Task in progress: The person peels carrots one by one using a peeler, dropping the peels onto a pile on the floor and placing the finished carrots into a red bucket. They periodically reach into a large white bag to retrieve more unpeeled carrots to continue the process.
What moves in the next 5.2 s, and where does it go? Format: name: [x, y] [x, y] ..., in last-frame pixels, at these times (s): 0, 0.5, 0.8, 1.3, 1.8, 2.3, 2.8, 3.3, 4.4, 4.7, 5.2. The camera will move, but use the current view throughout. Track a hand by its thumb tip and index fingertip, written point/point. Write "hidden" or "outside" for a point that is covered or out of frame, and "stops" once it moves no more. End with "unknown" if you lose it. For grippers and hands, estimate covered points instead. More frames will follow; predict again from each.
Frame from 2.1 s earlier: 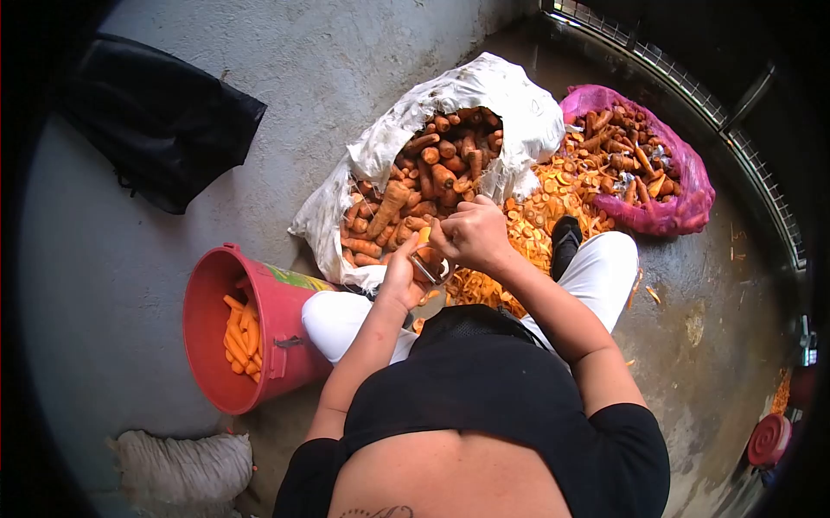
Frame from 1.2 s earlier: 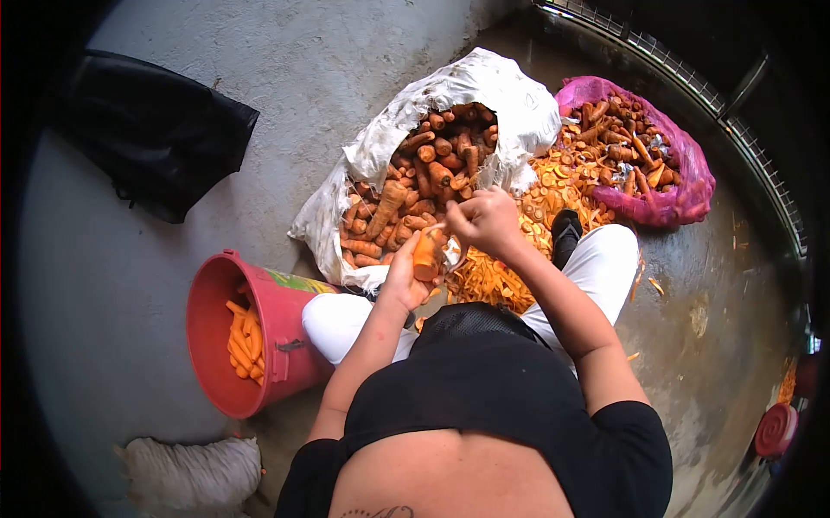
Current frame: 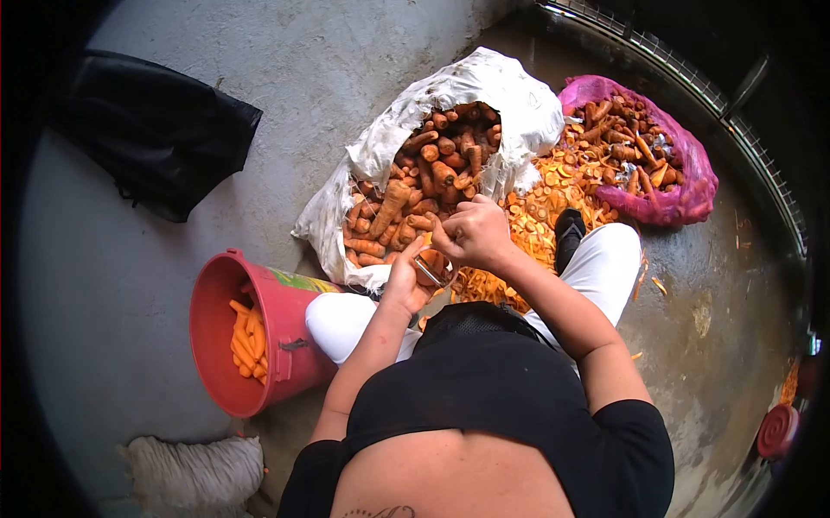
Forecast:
short thick peeled carrot: [428, 256] [430, 268] [426, 257] [430, 263] [416, 247] [418, 254] [435, 240] [420, 234] [399, 206] [401, 211] [405, 216]
white-handled vegetable peeler: [437, 263] [477, 192] [464, 230] [453, 222] [493, 199] [480, 200] [505, 209] hidden [486, 205] [471, 236] [463, 240]
red-handled knife: [511, 245] [511, 245] [511, 245] [511, 245] [511, 245] [511, 245] [511, 245] [520, 190] [192, 469] [283, 391] [296, 342]
left hand: [419, 238]/[438, 240] [422, 243]/[451, 252] [415, 235]/[442, 242] [420, 235]/[442, 244] [403, 226]/[439, 237] [405, 228]/[424, 242] [421, 226]/[429, 231] [401, 225]/[417, 225] [412, 215]/[385, 198] [410, 220]/[387, 209] [407, 232]/[390, 219]
right hand: [438, 227]/[456, 241] [486, 180]/[498, 194] [466, 196]/[468, 217] [451, 195]/[467, 218] [496, 184]/[500, 209] [484, 183]/[486, 209] [508, 213]/[513, 216] [485, 257]/[501, 245] [471, 212]/[468, 207] [455, 237]/[450, 221] [450, 239]/[445, 227]

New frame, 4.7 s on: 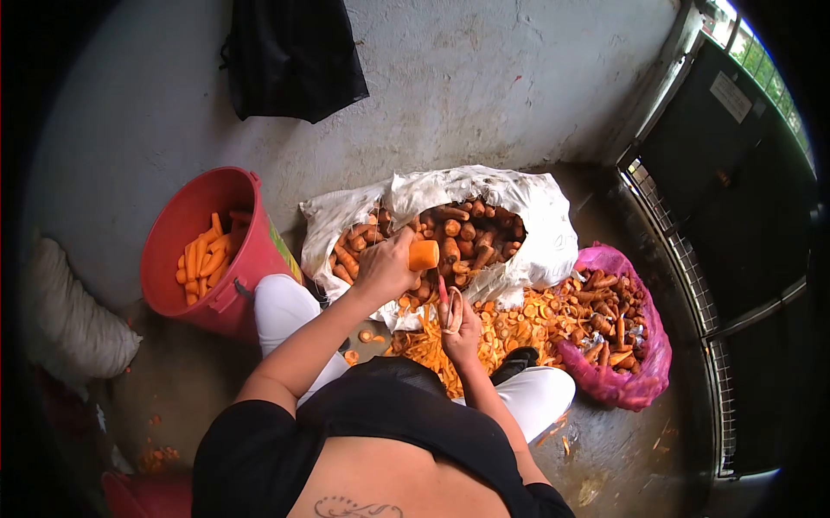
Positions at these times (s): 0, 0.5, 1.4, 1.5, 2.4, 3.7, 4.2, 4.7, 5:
short thick peeled carrot: [420, 255] [417, 262] [416, 263] [416, 264] [413, 264] [413, 274] [416, 277] [421, 289] [422, 287]
white-handled vegetable peeler: [454, 310] [446, 309] [445, 308] [445, 307] [443, 307] [442, 308] [447, 313] [447, 313] [474, 322]
red-handled knife: [442, 287] [434, 282] [437, 280] [438, 280] [440, 283] [451, 292] [461, 298] [459, 298] [475, 314]
left hand: [421, 267]/[411, 246] [410, 274]/[405, 255] [408, 271]/[401, 260] [400, 274]/[401, 261] [399, 272]/[399, 260] [412, 282]/[405, 270] [417, 295]/[411, 281] [410, 315]/[416, 307] [428, 320]/[430, 302]
right hand: [442, 302]/[446, 289] [437, 301]/[439, 290] [435, 300]/[437, 288] [436, 301]/[438, 289] [433, 301]/[434, 292] [434, 304]/[434, 298] [438, 309]/[441, 300] [441, 312]/[446, 309] [470, 323]/[478, 331]

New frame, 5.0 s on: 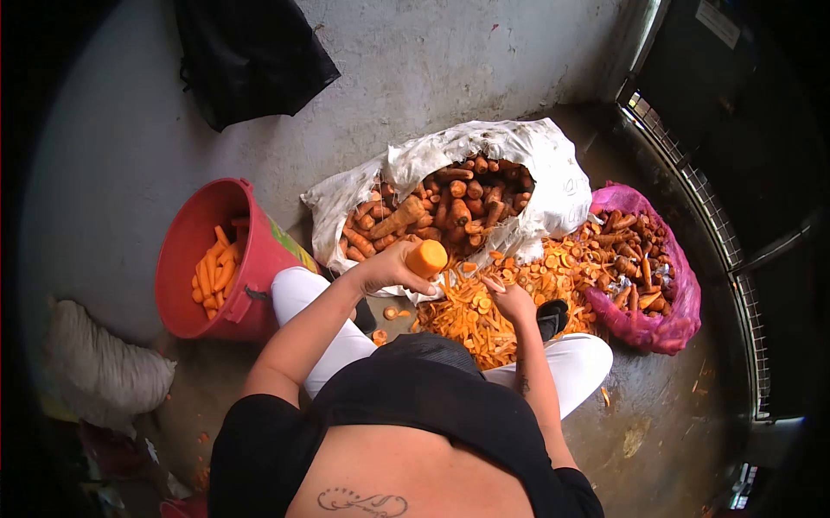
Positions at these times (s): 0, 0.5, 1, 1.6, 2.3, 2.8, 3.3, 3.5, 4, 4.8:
short thick peeled carrot: [425, 259] [412, 242] [405, 251] [340, 224] hidden hidden hidden hidden hidden hidden
white-handled vegetable peeler: [493, 284] [513, 256] [487, 268] [490, 268] [519, 253] [525, 234] [530, 253] [534, 255] [535, 257] [530, 236]
red-handled knife: [485, 280] [496, 259] [478, 259] [480, 259] [508, 244] [520, 230] [523, 247] [526, 249] [526, 249] [523, 228]
large tapered unpeeled carrot: hidden hidden hidden hidden hidden hidden [443, 214] [443, 214] [445, 207] [431, 189]
left hand: [437, 293]/[437, 273] [425, 252]/[411, 230] [401, 263]/[395, 238] [357, 223]/[333, 199] [180, 209]/[175, 210] [362, 191]/[352, 180] [436, 217]/[434, 221] [443, 211]/[435, 210] [448, 208]/[437, 209] [426, 171]/[444, 179]
right hand: [488, 285]/[499, 292] [502, 249]/[494, 258] [482, 262]/[479, 286] [484, 260]/[475, 270] [514, 244]/[502, 251] [517, 234]/[524, 243] [521, 254]/[533, 258] [525, 257]/[535, 259] [528, 254]/[537, 259] [524, 237]/[530, 241]

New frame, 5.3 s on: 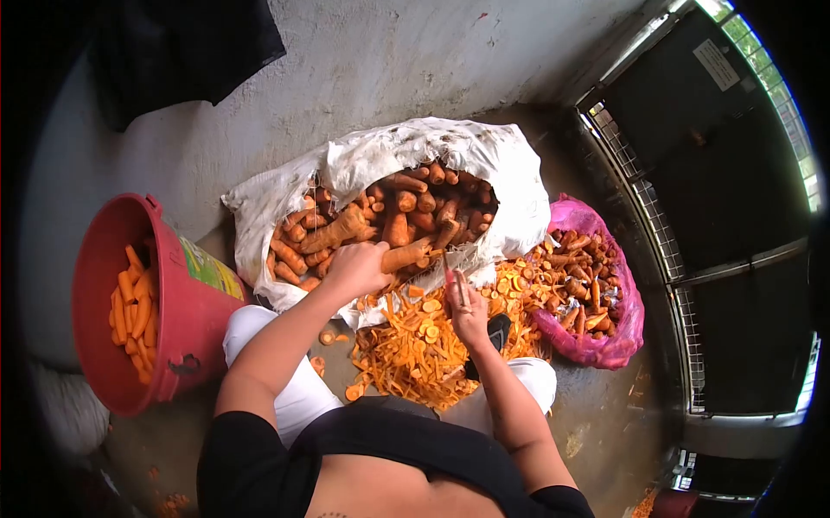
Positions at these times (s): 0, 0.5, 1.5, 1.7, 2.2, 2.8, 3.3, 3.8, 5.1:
white-handled vegetable peeler: [462, 290] [447, 279] [459, 313] [462, 333] [440, 368] [439, 359] [436, 357] [433, 356] [451, 305]
red-handled knife: [449, 276] [433, 262] [448, 294] [452, 315] [431, 352] [436, 347] [429, 342] [427, 336] [446, 286]
large tapered unpeeled carrot: [396, 259] [395, 244] [410, 282] [414, 308] [391, 347] [381, 337] [369, 343] [350, 295] [373, 312]
left hand: [389, 277]/[380, 257] [388, 258]/[382, 239] [407, 299]/[404, 274] [415, 328]/[412, 312] [387, 366]/[388, 353] [390, 360]/[389, 348] [378, 350]/[379, 340] [341, 260]/[357, 272] [390, 332]/[392, 300]
right hand: [452, 282]/[447, 299] [436, 271]/[436, 289] [452, 309]/[450, 309] [454, 327]/[452, 326] [430, 363]/[432, 354] [439, 350]/[433, 369] [430, 348]/[425, 367] [431, 347]/[424, 366] [436, 298]/[439, 289]

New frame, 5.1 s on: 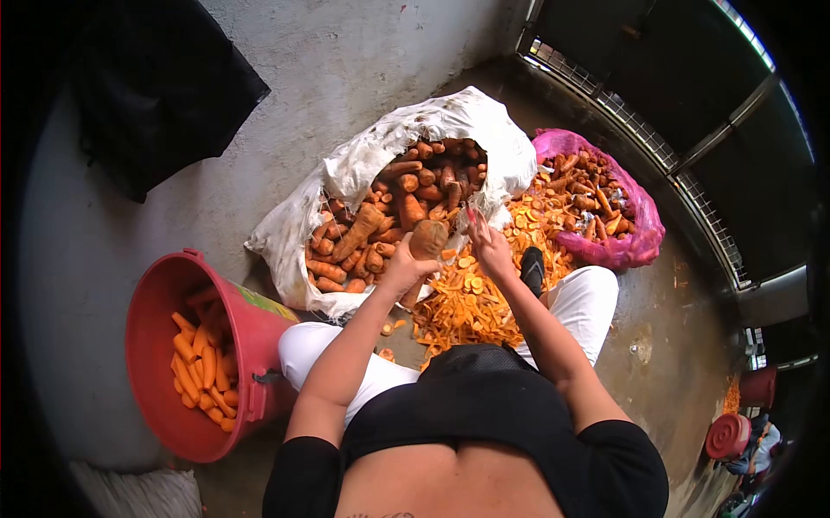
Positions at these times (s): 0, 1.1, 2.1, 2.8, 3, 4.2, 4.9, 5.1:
white-handled vegetable peeler: [481, 231] [462, 271] [510, 247] [463, 276] [463, 274] [461, 279] [476, 247] [464, 243]
red-handled knife: [471, 218] [454, 265] [503, 237] [453, 268] [453, 268] [452, 272] [467, 251] [456, 250]
large tapered unpeeled carrot: [421, 255] [424, 268] [426, 268] [424, 270] [422, 271] [415, 283] [425, 267] [421, 264]
left hand: [442, 263]/[433, 240] [439, 275]/[442, 258] [446, 281]/[443, 259] [439, 280]/[443, 262] [437, 281]/[442, 264] [424, 292]/[425, 287] [433, 284]/[422, 259] [422, 281]/[415, 247]
right hand: [467, 228]/[466, 224] [461, 269]/[471, 264] [506, 247]/[500, 250] [460, 277]/[471, 275] [460, 275]/[471, 271] [461, 277]/[478, 273] [460, 248]/[467, 241] [444, 246]/[455, 235]

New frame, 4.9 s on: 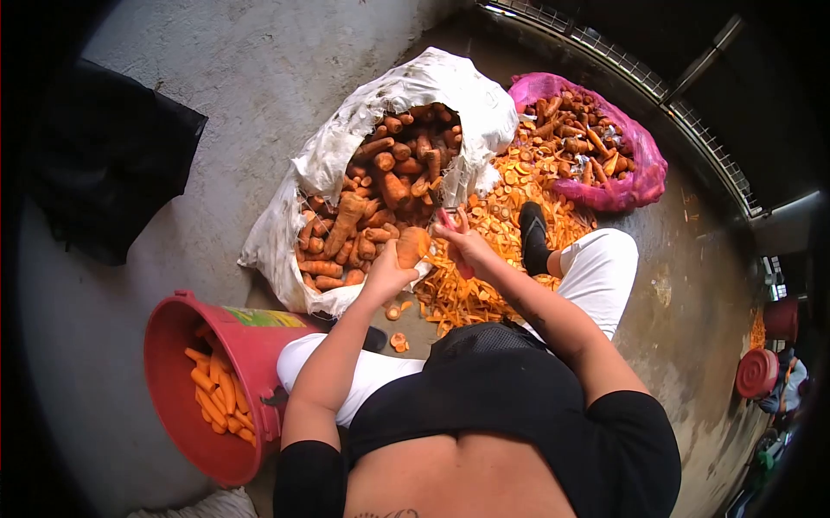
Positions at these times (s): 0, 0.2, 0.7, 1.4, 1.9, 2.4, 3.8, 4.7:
white-handled vegetable peeler: [458, 221] [444, 220] [452, 223] [486, 230] [466, 263] [471, 254] [474, 202] [500, 227]
red-handled knife: [449, 228] [437, 229] [442, 227] [478, 222] [451, 250] [459, 244] [462, 199] [473, 237]
large tapered unpeeled carrot: [407, 254] [403, 251] [411, 257] [402, 255] [404, 252] [404, 252] [425, 246] [412, 230]
left hand: [418, 270]/[403, 245] [407, 269]/[393, 235] [411, 272]/[403, 237] [417, 266]/[415, 244] [422, 269]/[418, 236] [422, 262]/[417, 238] [409, 228]/[439, 234] [399, 217]/[422, 225]
right hand: [438, 228]/[448, 216] [421, 229]/[435, 212] [431, 235]/[445, 214] [477, 231]/[478, 226] [459, 262]/[466, 255] [465, 254]/[464, 242] [448, 196]/[447, 194] [488, 226]/[507, 227]

